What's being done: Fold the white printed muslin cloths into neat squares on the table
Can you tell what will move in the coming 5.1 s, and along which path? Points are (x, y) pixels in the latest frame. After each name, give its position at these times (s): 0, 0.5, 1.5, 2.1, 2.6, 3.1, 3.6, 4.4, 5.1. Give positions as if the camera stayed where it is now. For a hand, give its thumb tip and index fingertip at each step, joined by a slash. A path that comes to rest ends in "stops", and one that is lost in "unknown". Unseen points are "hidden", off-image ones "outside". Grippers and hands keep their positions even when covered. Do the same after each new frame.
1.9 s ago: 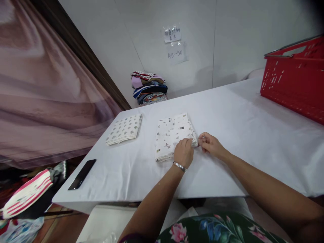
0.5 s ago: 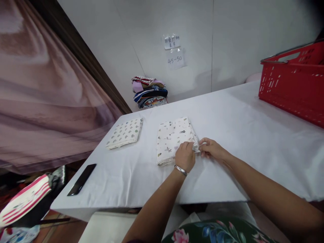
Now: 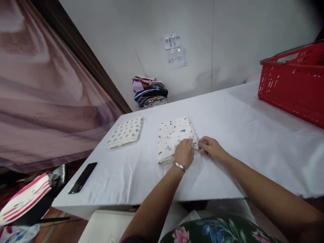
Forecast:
left hand: (191, 149)/(193, 140) (190, 149)/(192, 140) (198, 156)/(198, 147) (162, 165)/(161, 155) (159, 162)/(160, 153) (160, 164)/(161, 155) (156, 164)/(161, 157) (171, 155)/(171, 150) (191, 142)/(190, 145)
right hand: (199, 145)/(199, 145) (196, 152)/(200, 153) (196, 145)/(198, 138) (195, 145)/(196, 137) (193, 145)/(194, 136) (193, 150)/(193, 142) (192, 155)/(190, 147) (190, 155)/(188, 154) (191, 156)/(187, 153)

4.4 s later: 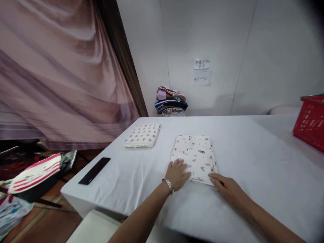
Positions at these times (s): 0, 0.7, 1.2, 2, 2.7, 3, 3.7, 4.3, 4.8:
left hand: (190, 173)/(189, 167) (213, 163)/(210, 167) (217, 164)/(212, 168) (212, 165)/(211, 168) (213, 165)/(207, 165) unknown

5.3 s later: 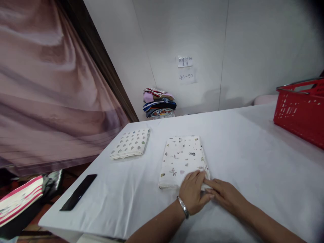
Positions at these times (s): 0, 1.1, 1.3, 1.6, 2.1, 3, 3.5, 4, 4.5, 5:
left hand: (214, 197)/(207, 173) (203, 174)/(203, 177) (208, 175)/(204, 178) (206, 176)/(204, 178) (207, 175)/(205, 176) (206, 175)/(204, 177) (205, 173)/(203, 175) (207, 174)/(204, 176) (209, 177)/(205, 173) (210, 177)/(204, 175)
right hand: (209, 190)/(201, 182) (209, 175)/(213, 181) (209, 175)/(213, 181) (209, 174)/(213, 181) (209, 176)/(212, 178) (208, 175)/(211, 178) (210, 176)/(211, 177) (210, 177)/(210, 178) (211, 173)/(211, 175) (202, 161)/(204, 162)

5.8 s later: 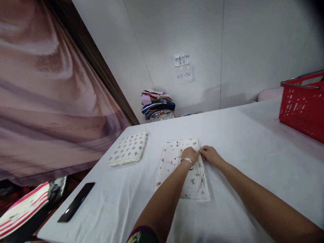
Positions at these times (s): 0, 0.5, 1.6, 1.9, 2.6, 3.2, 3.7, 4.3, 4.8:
left hand: (198, 152)/(195, 154) (195, 152)/(196, 153) (195, 155)/(195, 152) (199, 155)/(197, 152) (199, 163)/(199, 156) (200, 172)/(198, 158) (203, 177)/(202, 170) (206, 189)/(206, 172) (208, 197)/(210, 181)

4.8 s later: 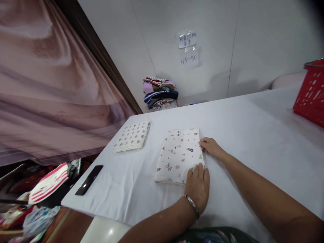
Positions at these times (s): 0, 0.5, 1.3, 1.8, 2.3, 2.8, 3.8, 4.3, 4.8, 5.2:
white muslin cloth with small mixed prints: (181, 155) (181, 155) (182, 155) (181, 155) (181, 155) (181, 157) (179, 158) (181, 158) (189, 157) (183, 159)
left hand: (204, 184)/(207, 170) (201, 157)/(199, 156) (199, 156)/(200, 157) (204, 160)/(199, 159) (203, 162)/(198, 162) (204, 165)/(201, 155) (205, 169)/(202, 157) (163, 165)/(161, 158) (174, 175)/(172, 169) (176, 193)/(177, 186)
right hand: (199, 143)/(202, 147) (199, 143)/(201, 146) (199, 143)/(201, 146) (199, 143)/(201, 146) (199, 143)/(201, 146) (199, 143)/(201, 145) (191, 142)/(191, 135) (197, 158)/(201, 145) (211, 153)/(210, 142) (200, 186)/(194, 180)

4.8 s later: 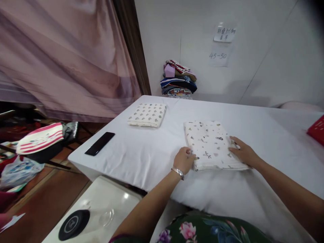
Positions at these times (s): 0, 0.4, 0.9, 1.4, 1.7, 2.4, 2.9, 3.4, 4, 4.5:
white muslin cloth with small mixed prints: (211, 144) (211, 144) (210, 144) (209, 144) (210, 144) (209, 143) (209, 144) (206, 139) (209, 136) (216, 140)
left hand: (195, 156)/(191, 151) (197, 171)/(199, 166) (191, 145)/(187, 143) (192, 125)/(184, 123) (192, 124)/(187, 120) (205, 136)/(200, 129) (193, 128)/(186, 125) (193, 131)/(189, 121) (215, 174)/(214, 150) (203, 164)/(211, 156)
right hand: (231, 147)/(230, 137) (223, 170)/(216, 164) (235, 153)/(231, 146) (228, 148)/(231, 140) (230, 150)/(232, 141) (212, 131)/(213, 126) (213, 128)/(212, 121) (221, 129)/(220, 127) (231, 130)/(230, 130) (247, 142)/(243, 142)

